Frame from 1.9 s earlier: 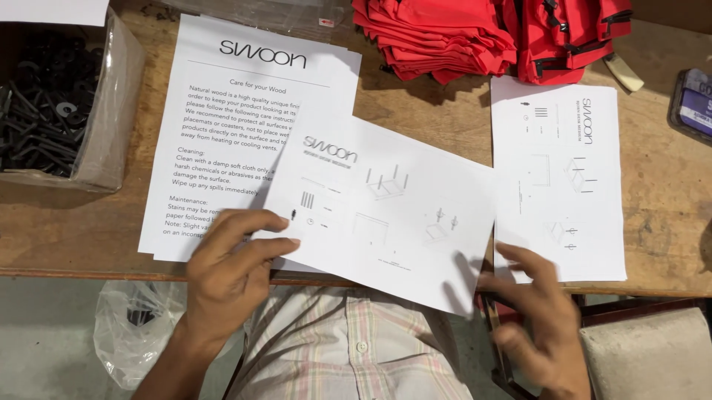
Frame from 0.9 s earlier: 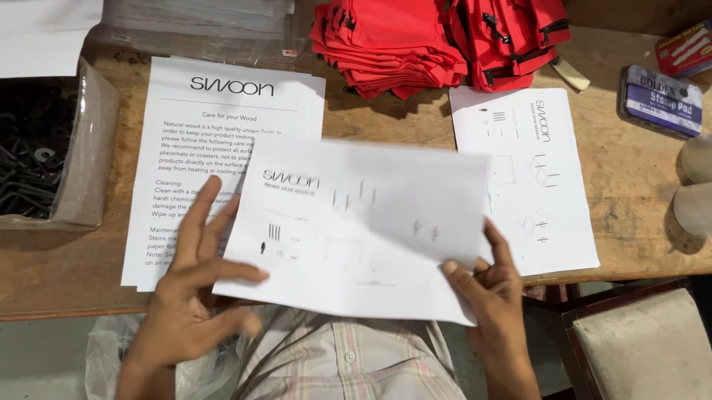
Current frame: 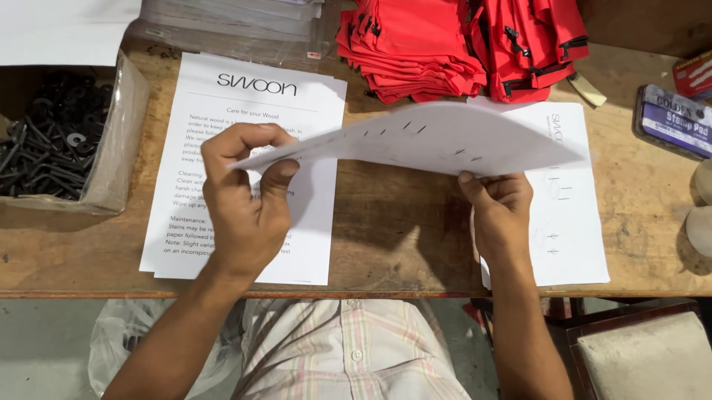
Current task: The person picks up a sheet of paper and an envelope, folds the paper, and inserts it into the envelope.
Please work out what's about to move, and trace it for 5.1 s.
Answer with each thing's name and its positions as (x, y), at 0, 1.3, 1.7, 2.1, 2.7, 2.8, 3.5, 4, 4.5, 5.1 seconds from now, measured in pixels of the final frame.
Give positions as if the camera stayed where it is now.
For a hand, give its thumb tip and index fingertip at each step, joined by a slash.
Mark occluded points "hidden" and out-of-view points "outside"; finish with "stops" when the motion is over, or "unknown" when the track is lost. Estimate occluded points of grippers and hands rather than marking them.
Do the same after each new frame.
white assembly instruction sheets: (406, 139) (408, 191) (390, 188) (366, 188) (365, 190) (365, 190) (364, 209) (361, 212) (364, 201) (383, 148)
left hand: (295, 160)/(266, 137) (293, 143)/(295, 123) (294, 146)/(298, 136) (295, 148)/(295, 138) (293, 146)/(296, 138) (294, 146)/(296, 139) (295, 150)/(298, 139) (307, 165)/(317, 149) (299, 160)/(311, 145) (307, 147)/(315, 121)
right hand: (464, 174)/(476, 157) (516, 216)/(526, 184) (448, 222)/(458, 190) (407, 252)/(365, 221) (396, 255)/(358, 230) (397, 257)/(357, 231) (349, 186)/(359, 132) (355, 170)/(366, 133) (424, 268)/(420, 248) (405, 186)/(399, 176)

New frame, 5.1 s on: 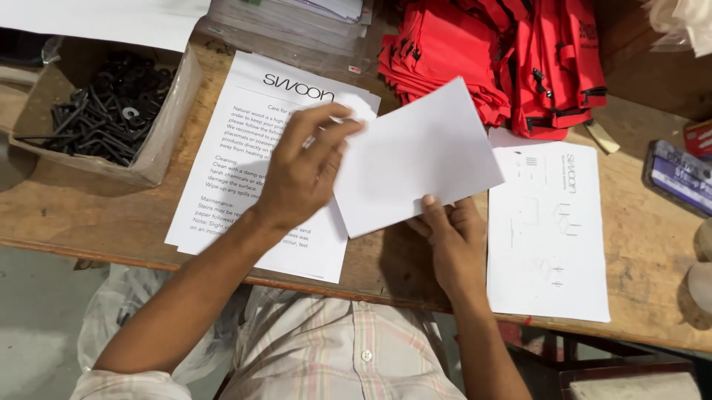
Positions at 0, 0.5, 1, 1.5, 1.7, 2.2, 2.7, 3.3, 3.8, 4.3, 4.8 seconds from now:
white assembly instruction sheets: (414, 158) (361, 171) (360, 173) (360, 175) (360, 174) (365, 174) (357, 175) (354, 176) (360, 179) (359, 202) (305, 149)
left hand: (346, 148)/(360, 125) (361, 273)/(353, 235) (356, 271)/(341, 228) (356, 264)/(351, 222) (355, 259)/(352, 226) (362, 241)/(352, 227) (360, 243)/(350, 229) (361, 243)/(351, 230) (358, 244)/(352, 229) (349, 192)/(358, 183) (267, 163)/(267, 161)
right hand: (428, 196)/(422, 187) (414, 218)/(397, 176) (380, 222)/(364, 191) (377, 225)/(360, 194) (378, 225)/(359, 194) (435, 219)/(449, 171) (373, 229)/(383, 202) (369, 201)/(379, 162) (398, 217)/(407, 195) (398, 209)/(399, 197) (410, 67)/(434, 63)

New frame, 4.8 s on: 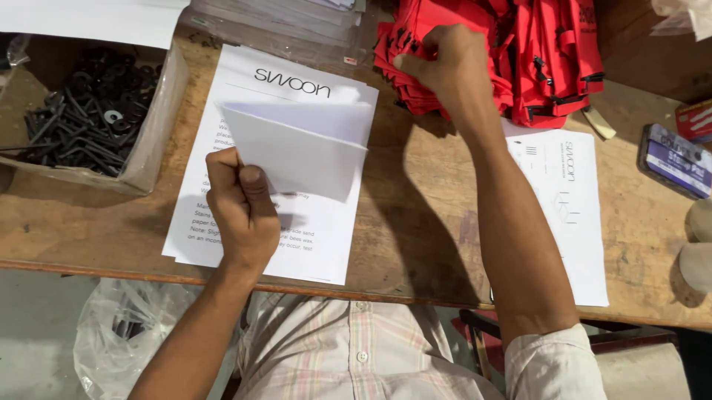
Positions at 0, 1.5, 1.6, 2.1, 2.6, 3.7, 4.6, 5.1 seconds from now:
white assembly instruction sheets: (296, 150) (217, 86) (293, 110) (441, 156) (416, 181) (411, 171) (429, 168) (425, 168)
red zippered hardware pouch: (445, 24) (335, 169) (348, 198) (318, 158) (347, 151) (339, 161) (343, 164) (331, 173)
left hand: (256, 168)/(257, 164) (253, 165)/(228, 125) (289, 178)/(278, 136) (355, 243)/(360, 189) (354, 220)/(350, 213) (387, 215)/(384, 208) (391, 223)/(382, 217) (377, 232)/(374, 227)
right hand: (402, 57)/(427, 52) (380, 179)/(380, 150) (390, 186)/(394, 157) (458, 190)/(492, 143) (437, 199)/(423, 190) (396, 229)/(403, 223) (400, 230)/(403, 219) (407, 221)/(406, 218)

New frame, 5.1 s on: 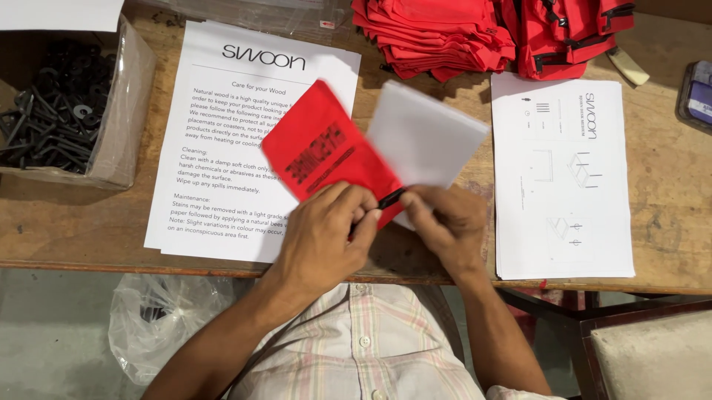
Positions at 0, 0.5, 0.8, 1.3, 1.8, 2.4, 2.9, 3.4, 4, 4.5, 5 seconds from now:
white assembly instruction sheets: (425, 142) (435, 138) (500, 182) (393, 240) (381, 253) (381, 250) (394, 228) hidden hidden hidden hidden
red zippered hardware pouch: (327, 153) (339, 153) (343, 142) (336, 138) (323, 145) (359, 148) (343, 147) (368, 198) (385, 182) outside outside
left hand: (372, 214)/(368, 209) (363, 208)/(352, 183) (365, 192)/(358, 187) (367, 196)/(358, 194) (383, 180)/(373, 183) (394, 208)/(398, 199) (380, 201)/(397, 184) (434, 269)/(447, 249) (436, 279)/(449, 253) (344, 293)/(366, 246) (301, 250)/(326, 228)
right hand: (407, 201)/(405, 197) (411, 183)/(411, 181) (486, 219)/(549, 177) (417, 249)/(433, 201) (400, 254)/(406, 202) (400, 238)/(417, 185) (407, 252)/(406, 245) (426, 231)/(445, 209) (433, 250)/(437, 239) (677, 30)/(671, 40) (584, 234)/(606, 192)

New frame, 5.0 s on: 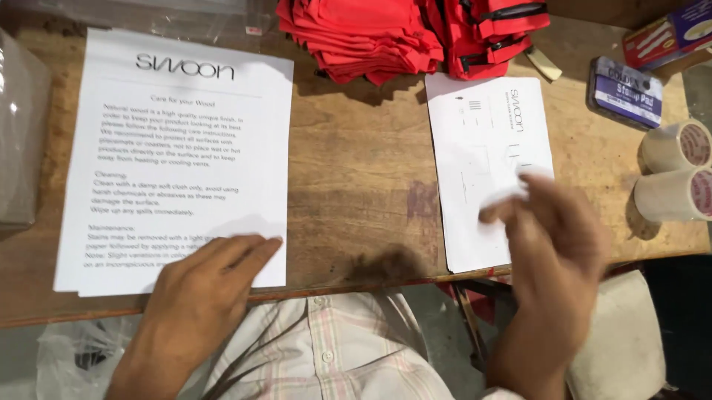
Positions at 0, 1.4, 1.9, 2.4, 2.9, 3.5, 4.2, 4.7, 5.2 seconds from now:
white assembly instruction sheet: (489, 169) (484, 164) (396, 220) (340, 244) (326, 231) (308, 194) (352, 117) (364, 125) (387, 144)
white wood care sheet: (178, 160) (179, 156) (295, 234) (239, 186) (218, 175) hidden hidden hidden hidden
left hand: (249, 269)/(273, 242) (245, 274)/(244, 238) (231, 330)/(250, 318) (182, 286)/(211, 275) (146, 234)/(155, 191) (215, 214)/(190, 163) (199, 181)/(159, 163) (207, 177)/(169, 167) (241, 139)/(216, 95)
right hand: (517, 216)/(531, 175) (538, 265)/(540, 250) (447, 286)/(445, 279) (417, 310)/(407, 317) (413, 296)/(408, 314) (403, 276)/(399, 280) (459, 143)/(484, 117) (448, 151)/(468, 131) (474, 165)/(497, 139)

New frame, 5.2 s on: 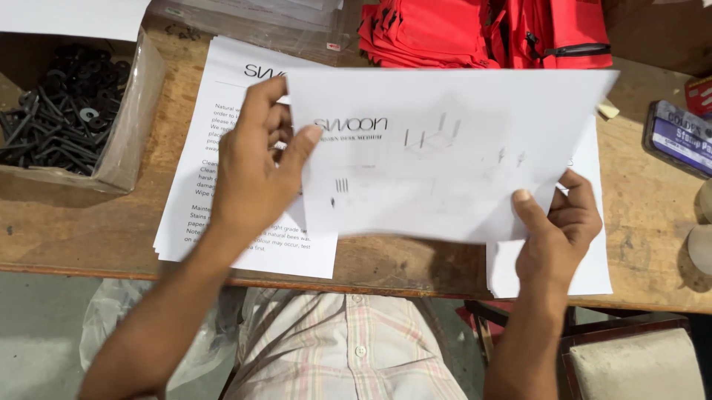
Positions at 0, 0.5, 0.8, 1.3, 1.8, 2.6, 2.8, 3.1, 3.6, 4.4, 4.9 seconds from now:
white assembly instruction sheet: (439, 156) (419, 189) (426, 187) (387, 194) (372, 201) (374, 200) (373, 200) (376, 201) (382, 202) (390, 200) (403, 152)
left hand: (314, 131)/(299, 90) (319, 132)/(321, 114) (316, 130)/(318, 116) (318, 138)/(320, 126) (318, 138)/(323, 128) (320, 136)/(321, 127) (318, 138)/(320, 128) (319, 137)/(322, 130) (324, 142)/(334, 130) (328, 137)/(343, 133) (358, 176)/(369, 153)
right hand: (521, 187)/(546, 166) (510, 196)/(523, 171) (518, 224)/(530, 193) (416, 254)/(385, 221) (394, 267)/(354, 238) (395, 264)/(358, 239) (397, 266)/(357, 241) (399, 274)/(378, 228) (383, 171)/(394, 134) (452, 258)/(469, 223) (417, 195)/(410, 190)

